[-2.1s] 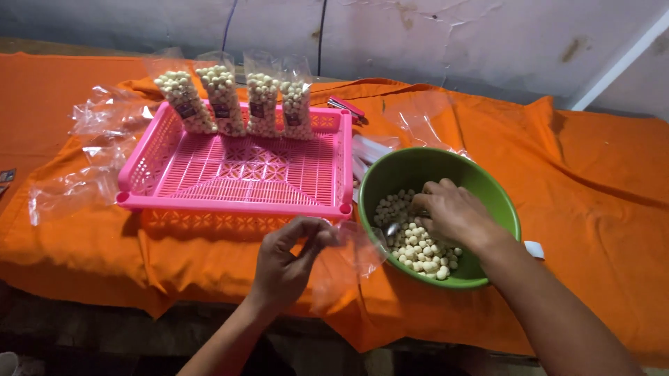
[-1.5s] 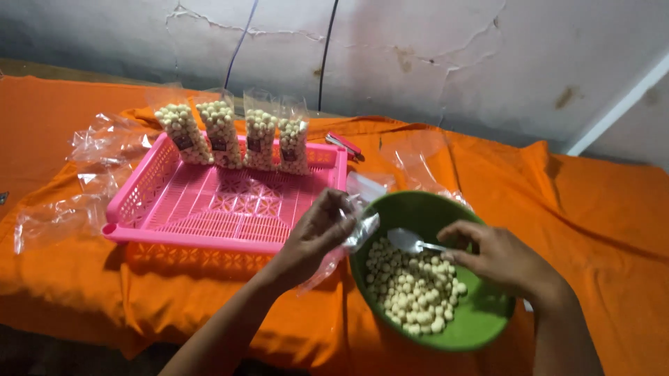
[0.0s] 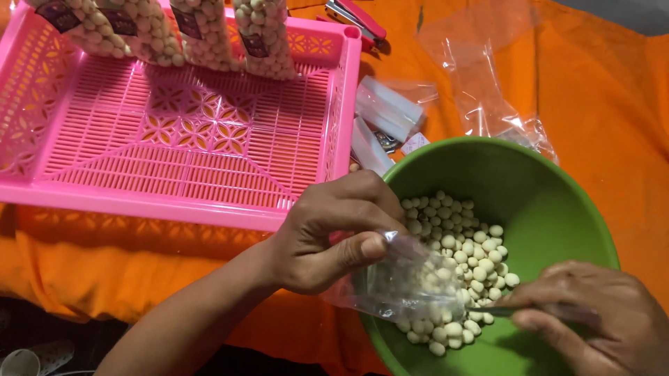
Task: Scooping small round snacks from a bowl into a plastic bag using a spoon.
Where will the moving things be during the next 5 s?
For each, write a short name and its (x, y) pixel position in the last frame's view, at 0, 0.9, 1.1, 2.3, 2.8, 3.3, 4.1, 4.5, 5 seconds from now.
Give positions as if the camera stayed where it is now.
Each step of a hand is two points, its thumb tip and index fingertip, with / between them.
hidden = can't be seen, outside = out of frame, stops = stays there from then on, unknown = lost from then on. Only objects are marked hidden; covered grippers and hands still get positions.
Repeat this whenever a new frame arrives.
metal spoon: (491, 310) (514, 332) (517, 342) (536, 260) (562, 234) (504, 281) (514, 242) (458, 249) (450, 249)
clear plastic bag: (397, 282) (398, 266) (396, 251) (402, 295) (387, 254) (397, 248) (361, 238) (361, 253) (367, 296)
left hand: (381, 243)/(412, 241) (379, 226)/(379, 228) (363, 206)/(372, 212) (387, 263)/(386, 250) (350, 221)/(354, 215) (376, 214)/(367, 202) (352, 234)/(350, 193) (348, 228)/(361, 220) (361, 286)/(385, 258)
right hand: (518, 317)/(505, 300) (568, 322)/(540, 317) (591, 321)/(567, 322) outside/(662, 266) (662, 329)/(602, 266) (530, 285)/(515, 276) (576, 229)/(547, 228) (486, 248)/(468, 239) (476, 238)/(468, 220)

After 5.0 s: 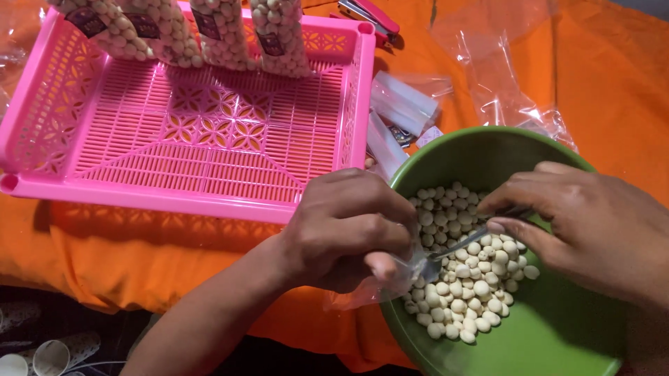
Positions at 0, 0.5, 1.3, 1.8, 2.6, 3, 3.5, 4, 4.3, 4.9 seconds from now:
metal spoon: (465, 240) (470, 226) (530, 201) (500, 229) (486, 228) (525, 188) (459, 223) (445, 221) (451, 207) (528, 175)
clear plastic bag: (387, 280) (365, 260) (379, 274) (386, 271) (377, 276) (367, 265) (383, 249) (364, 252) (361, 247) (368, 241)
left hand: (383, 268)/(403, 245) (347, 235)/(364, 211) (391, 266)/(394, 225) (396, 271)/(389, 227) (382, 267)/(363, 229) (353, 261)/(359, 219) (366, 296)/(371, 245) (376, 358)/(346, 218) (390, 303)/(329, 218) (407, 305)/(352, 182)
right hand: (492, 229)/(483, 212) (504, 208)/(500, 203) (650, 119)/(653, 197) (603, 191)/(651, 280) (604, 247)/(611, 245) (632, 128)/(640, 183) (477, 218)/(503, 196) (462, 219)/(479, 204) (476, 202)/(505, 187) (577, 192)/(617, 168)

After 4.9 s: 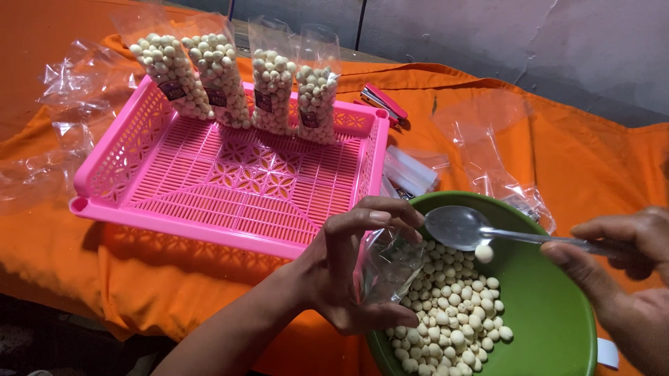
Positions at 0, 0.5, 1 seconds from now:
metal spoon: (512, 236) (510, 245) (437, 273)
left hand: (415, 325)/(383, 220) (389, 284)/(394, 243) (377, 291)/(368, 265)
right hand: (551, 252)/(580, 235) (544, 251)/(561, 244) (456, 273)/(464, 261)

